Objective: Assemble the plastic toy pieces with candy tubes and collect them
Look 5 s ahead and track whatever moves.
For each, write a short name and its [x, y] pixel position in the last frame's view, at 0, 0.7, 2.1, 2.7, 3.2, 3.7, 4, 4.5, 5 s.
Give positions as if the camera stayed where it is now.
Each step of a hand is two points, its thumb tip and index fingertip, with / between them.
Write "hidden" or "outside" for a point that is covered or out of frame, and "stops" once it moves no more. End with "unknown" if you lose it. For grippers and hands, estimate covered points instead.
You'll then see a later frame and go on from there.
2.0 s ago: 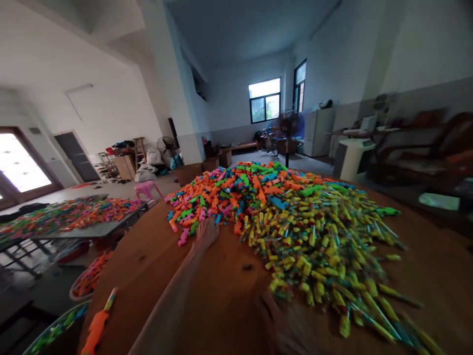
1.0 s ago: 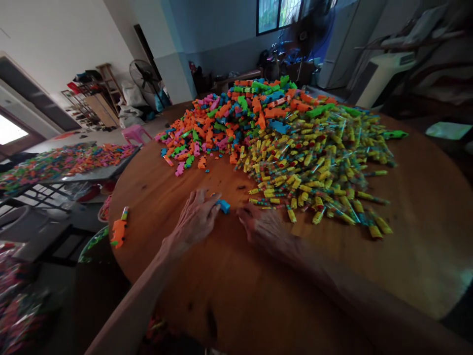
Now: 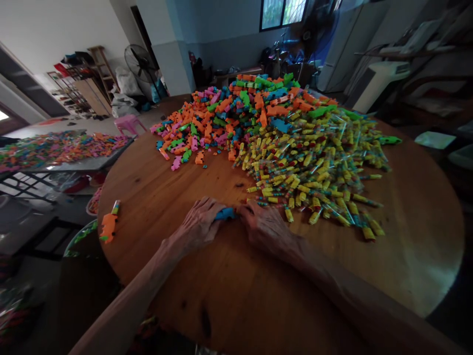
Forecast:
blue plastic toy gun: [225, 214] [221, 219] [223, 221] [204, 233] [210, 247] [211, 253] [213, 253] [211, 258] [158, 251]
yellow candy tube: hidden [237, 215] hidden [222, 226] [228, 242] hidden hidden hidden [188, 237]
left hand: [221, 218]/[226, 214] [222, 221]/[225, 221] [211, 229]/[226, 212] [202, 234]/[205, 236] [210, 242]/[203, 260] [211, 246]/[206, 262] [215, 246]/[213, 257] [214, 249]/[211, 264] [161, 254]/[167, 251]
right hand: [250, 218]/[241, 215] [250, 223]/[238, 219] [246, 239]/[241, 236] [236, 232]/[230, 227] [229, 251]/[223, 245] [232, 257]/[225, 254] [234, 255]/[229, 254] [237, 259]/[230, 256] [232, 233]/[228, 219]

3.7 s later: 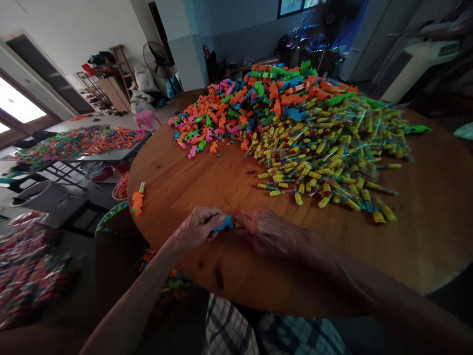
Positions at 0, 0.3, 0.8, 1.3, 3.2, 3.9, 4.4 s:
blue plastic toy gun: [225, 224] [227, 223] [225, 227] [180, 219] hidden hidden hidden
left hand: [225, 217]/[220, 231] [228, 217]/[226, 228] [228, 218]/[225, 233] [183, 220]/[187, 220] unknown
right hand: [243, 230]/[236, 228] [245, 229]/[240, 229] [247, 233]/[241, 230] [244, 208]/[240, 196] unknown

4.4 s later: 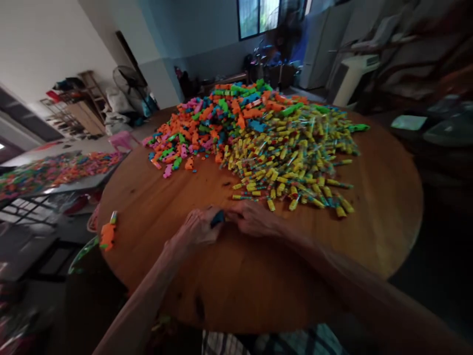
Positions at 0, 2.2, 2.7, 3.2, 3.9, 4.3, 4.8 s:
pink plastic toy gun: [168, 171] [168, 171] [178, 188] [187, 204] [201, 214] [210, 217] [212, 216]

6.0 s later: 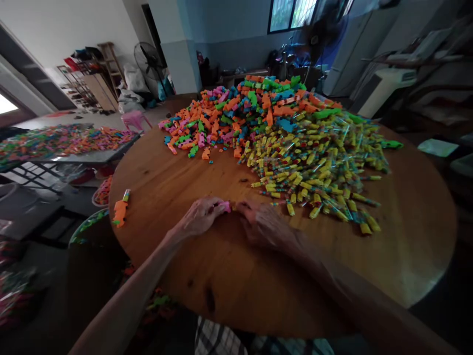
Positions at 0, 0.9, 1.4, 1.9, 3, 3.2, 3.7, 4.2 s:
pink plastic toy gun: [223, 207] [108, 257] hidden hidden hidden hidden hidden hidden
yellow candy tube: [234, 206] [121, 232] hidden hidden hidden hidden hidden hidden
orange plastic toy gun: [206, 154] [206, 154] [206, 154] [202, 154] [217, 207] [222, 209] [228, 206] [232, 208]
left hand: [225, 207]/[224, 212] [109, 258]/[106, 257] [167, 194]/[168, 192] [203, 157]/[200, 160] [211, 213]/[221, 207] [218, 211]/[223, 209] [225, 210]/[228, 208] [225, 209]/[228, 210]

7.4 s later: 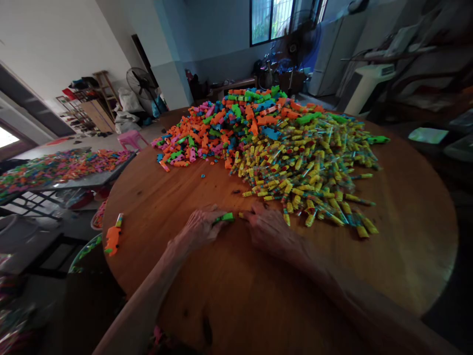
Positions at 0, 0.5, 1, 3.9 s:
green plastic toy gun: [225, 217] [226, 217] [227, 215] [137, 247]
yellow candy tube: [242, 215] [240, 217] [239, 216] [122, 248]
left hand: [229, 220]/[229, 223] [226, 221]/[229, 221] [225, 219]/[226, 219] [201, 155]/[195, 159]
right hand: [253, 221]/[248, 222] [250, 224]/[239, 220] [249, 228]/[241, 224] [271, 223]/[263, 215]

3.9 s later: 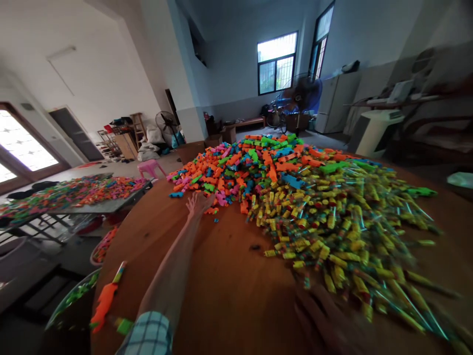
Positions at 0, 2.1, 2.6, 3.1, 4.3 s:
handful of colorful toy guns: [210, 200] hidden [239, 227] stops
orange plastic toy gun: hidden hidden [219, 239] hidden [234, 286]

